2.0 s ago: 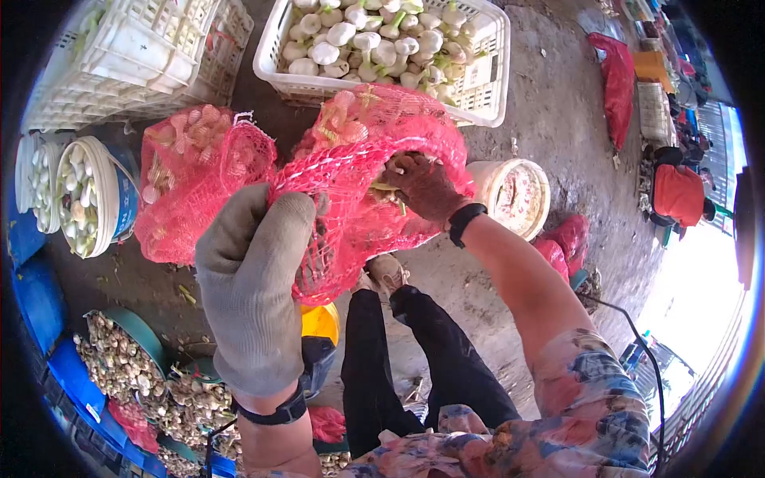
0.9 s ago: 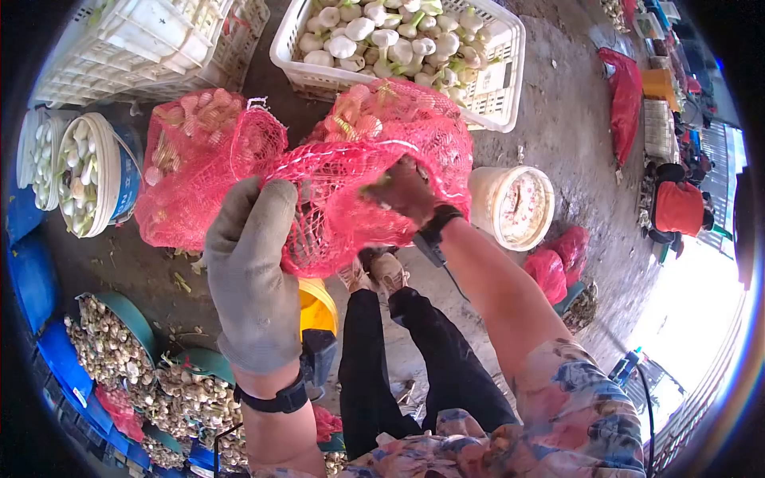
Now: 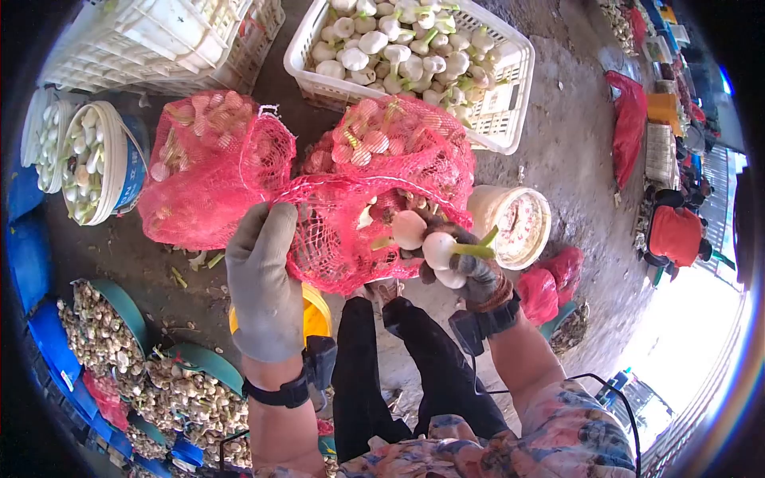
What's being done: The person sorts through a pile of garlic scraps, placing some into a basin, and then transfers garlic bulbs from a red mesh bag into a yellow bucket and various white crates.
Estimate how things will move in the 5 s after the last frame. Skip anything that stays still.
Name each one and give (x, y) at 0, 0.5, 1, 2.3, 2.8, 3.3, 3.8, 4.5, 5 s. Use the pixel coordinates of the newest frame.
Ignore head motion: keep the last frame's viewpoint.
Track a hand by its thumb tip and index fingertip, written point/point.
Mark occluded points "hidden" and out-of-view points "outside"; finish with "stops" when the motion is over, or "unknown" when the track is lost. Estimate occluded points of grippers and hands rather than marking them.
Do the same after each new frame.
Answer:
red mesh bag of garlic: (380, 185) (401, 174) (403, 151) (374, 214) (350, 239) (363, 201) (350, 264) (385, 205) (397, 175)
handful of white garlic bulbs: (433, 246) (162, 231) hidden hidden hidden hidden hidden hidden hidden
left hand: (281, 208)/(296, 203) (266, 241)/(276, 234) (238, 230)/(249, 235) (223, 278)/(199, 252) (223, 386)/(213, 361) (162, 266)/(187, 236) (337, 410)/(343, 400) (549, 299)/(547, 299) (470, 206)/(409, 114)
right hand: (461, 262)/(428, 219) (171, 253)/(172, 202) (115, 167)/(123, 153) (584, 233)/(551, 234) (467, 413)/(453, 392) (538, 301)/(519, 265) (479, 386)/(463, 383) (589, 239)/(564, 247) (599, 125)/(590, 126)

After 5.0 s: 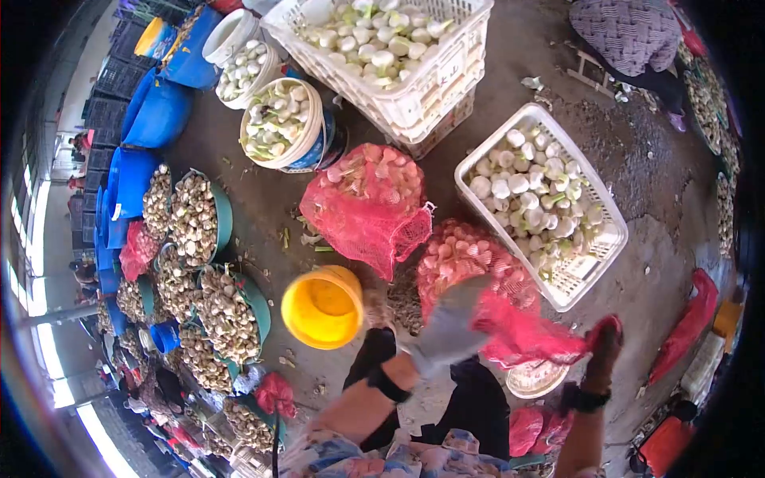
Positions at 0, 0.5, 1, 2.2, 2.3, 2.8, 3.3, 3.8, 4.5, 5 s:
red mesh bag of garlic: (480, 284) (438, 222) stops
red mesh bag of garlic: (366, 206) (363, 199) (348, 203) (323, 188) (320, 188) (348, 187) (369, 209) (338, 212) (333, 195) (328, 192)
left hand: (487, 326)/(488, 279) (386, 253)/(361, 213) (295, 200)/(300, 196) (229, 154)/(238, 157) (217, 149)/(224, 149) (252, 140)/(257, 138) (268, 142)/(272, 138) (233, 222)/(238, 213) (235, 211)/(240, 200) (232, 216)/(238, 204)
right hand: (611, 324)/(607, 322) (590, 277)/(586, 269) (342, 205)/(360, 181) (301, 153)/(300, 155) (300, 156)/(300, 158) (338, 192)/(340, 192) (374, 211)/(377, 207) (366, 190)/(371, 183) (366, 178)/(376, 163) (346, 176)/(352, 155)

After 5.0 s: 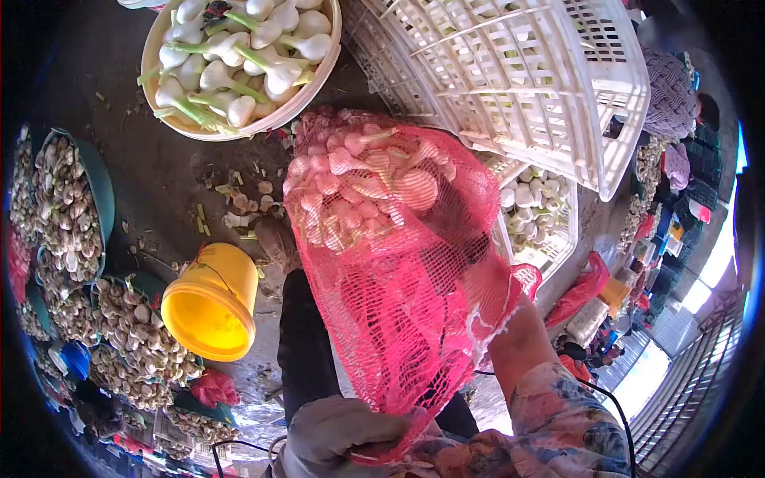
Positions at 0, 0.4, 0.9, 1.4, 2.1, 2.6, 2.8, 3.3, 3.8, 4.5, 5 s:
red mesh bag of garlic: (388, 239) (382, 249) (384, 259) (423, 272) (382, 220) (473, 273) (562, 319) (531, 238) (472, 194) (445, 176) (448, 175)
left hand: (404, 455)/(399, 431) (356, 461)/(346, 435) (371, 438)/(349, 401) (218, 424)/(205, 404) (82, 320)/(98, 282) (419, 453)/(422, 446) outside (600, 310)/(603, 295) (456, 279)/(463, 210) (479, 246)/(501, 211) (464, 256)/(474, 234)
right hand: (409, 203)/(417, 163) (402, 234)/(403, 199) (407, 282)/(413, 258) (548, 459)/(516, 433) (361, 316)/(348, 296) (548, 348)/(552, 326) (652, 339)/(637, 315) (550, 329)/(527, 292) (544, 268)/(529, 253) (500, 277)/(502, 252) (560, 215)/(555, 197)

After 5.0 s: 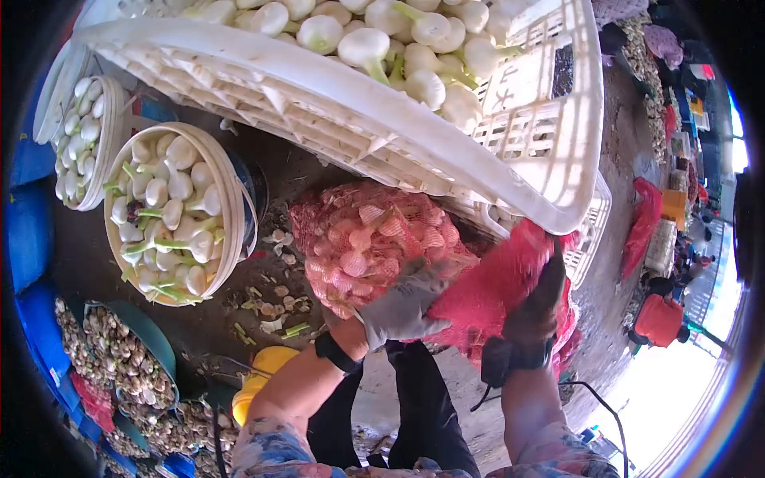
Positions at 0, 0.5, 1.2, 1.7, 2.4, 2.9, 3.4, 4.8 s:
red mesh bag of garlic: (388, 253) (375, 251) (400, 258) (406, 267) (387, 257) (393, 259) (413, 261) (403, 261)
left hand: (448, 320)/(455, 289) (441, 275)/(443, 265) (440, 284)/(439, 273) (429, 250)/(429, 260) (416, 298)/(414, 296) (424, 304)/(426, 293) (424, 285)/(423, 274) (407, 264)/(403, 258)
right hand: (538, 239)/(529, 211) (474, 204)/(480, 182) (463, 262)/(453, 220) (385, 347)/(390, 336) (426, 342)/(425, 326) (426, 263)/(427, 255) (414, 293)/(415, 263) (415, 301)/(416, 284)

